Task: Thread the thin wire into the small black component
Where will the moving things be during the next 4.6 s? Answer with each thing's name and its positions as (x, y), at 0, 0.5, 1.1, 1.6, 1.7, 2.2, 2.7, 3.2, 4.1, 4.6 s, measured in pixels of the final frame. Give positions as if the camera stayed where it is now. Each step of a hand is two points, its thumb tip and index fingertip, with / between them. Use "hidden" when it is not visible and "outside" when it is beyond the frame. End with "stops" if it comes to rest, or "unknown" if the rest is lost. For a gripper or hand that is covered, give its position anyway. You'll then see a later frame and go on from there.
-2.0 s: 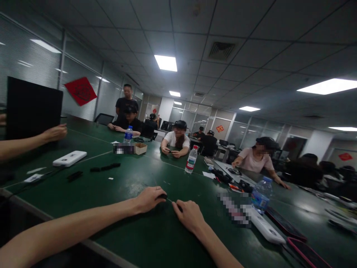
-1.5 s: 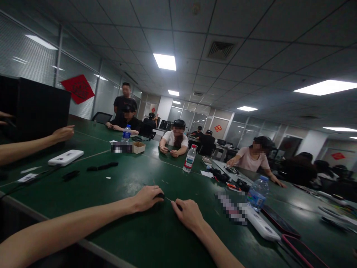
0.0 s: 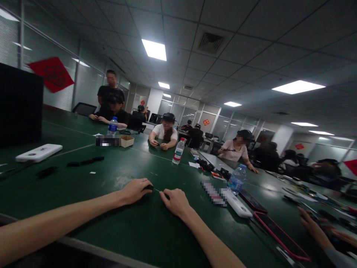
thin metal wire tool with dark handle: (160, 192) (159, 192) (162, 190) (161, 191) (160, 191) (160, 192) (159, 178) (159, 192) stops
small black component: (149, 188) (149, 188) (150, 187) (150, 188) (150, 188) (150, 189) (148, 186) (149, 180) (146, 182) (147, 183)
left hand: (151, 190)/(153, 187) (151, 191)/(153, 187) (152, 191)/(154, 188) (152, 191)/(154, 188) (152, 191)/(154, 187) (152, 191)/(154, 188) (152, 190)/(154, 187) (150, 181)/(154, 178) (151, 188)/(150, 181) (151, 188)/(154, 186)
right hand: (161, 192)/(165, 199) (160, 192)/(164, 199) (162, 190)/(165, 198) (162, 192)/(166, 199) (162, 192)/(166, 199) (161, 192)/(165, 198) (160, 181)/(162, 190) (160, 192)/(163, 199) stops

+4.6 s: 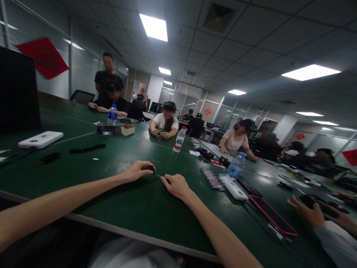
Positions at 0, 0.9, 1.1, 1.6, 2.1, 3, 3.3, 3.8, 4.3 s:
thin metal wire tool with dark handle: (161, 176) (159, 176) (159, 175) (161, 175) (160, 177) (174, 163) (191, 164) (181, 171) (182, 173)
right hand: (162, 177)/(165, 183) (160, 176)/(164, 183) (160, 175)/(164, 182) (162, 174)/(165, 183) (161, 177)/(164, 184) (175, 164)/(174, 172) (191, 164)/(190, 172) (179, 177)/(182, 176) (180, 177)/(182, 176)

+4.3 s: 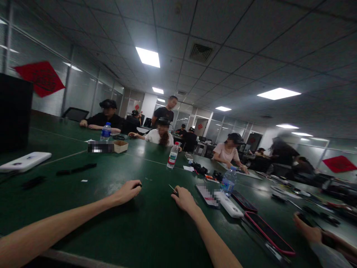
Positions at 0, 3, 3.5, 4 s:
thin metal wire tool with dark handle: (174, 191) (165, 198) stops
small black component: (137, 185) (74, 191) (70, 189) (66, 187)
left hand: (141, 188)/(140, 192) (72, 191)/(72, 193) unknown
right hand: (173, 195)/(174, 194) (166, 203)/(164, 200) stops

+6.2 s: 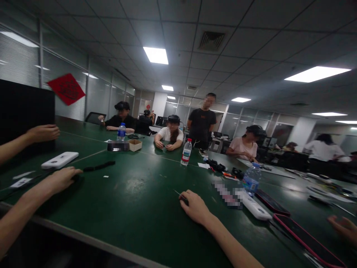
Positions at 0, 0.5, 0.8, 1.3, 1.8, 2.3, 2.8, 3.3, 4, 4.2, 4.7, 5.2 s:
thin metal wire tool with dark handle: (180, 195) (179, 194) (180, 196) (187, 191) (183, 191) (177, 193) (177, 196) (176, 197) (180, 181) (182, 192) (176, 194) (176, 195)
small black component: (100, 167) (125, 172) (140, 175) (169, 181) (164, 185) (163, 185) (163, 188) (163, 189) (167, 197) (164, 191) (164, 184) (164, 183)
right hand: (181, 201)/(179, 200) (181, 201)/(179, 200) (181, 204)/(179, 200) (187, 197)/(186, 196) (182, 194)/(181, 194) (179, 196)/(176, 196) (179, 198)/(179, 202) (179, 199)/(179, 203) (182, 185)/(178, 189) (182, 191)/(181, 196) (176, 197)/(176, 199) (177, 196)/(178, 201)

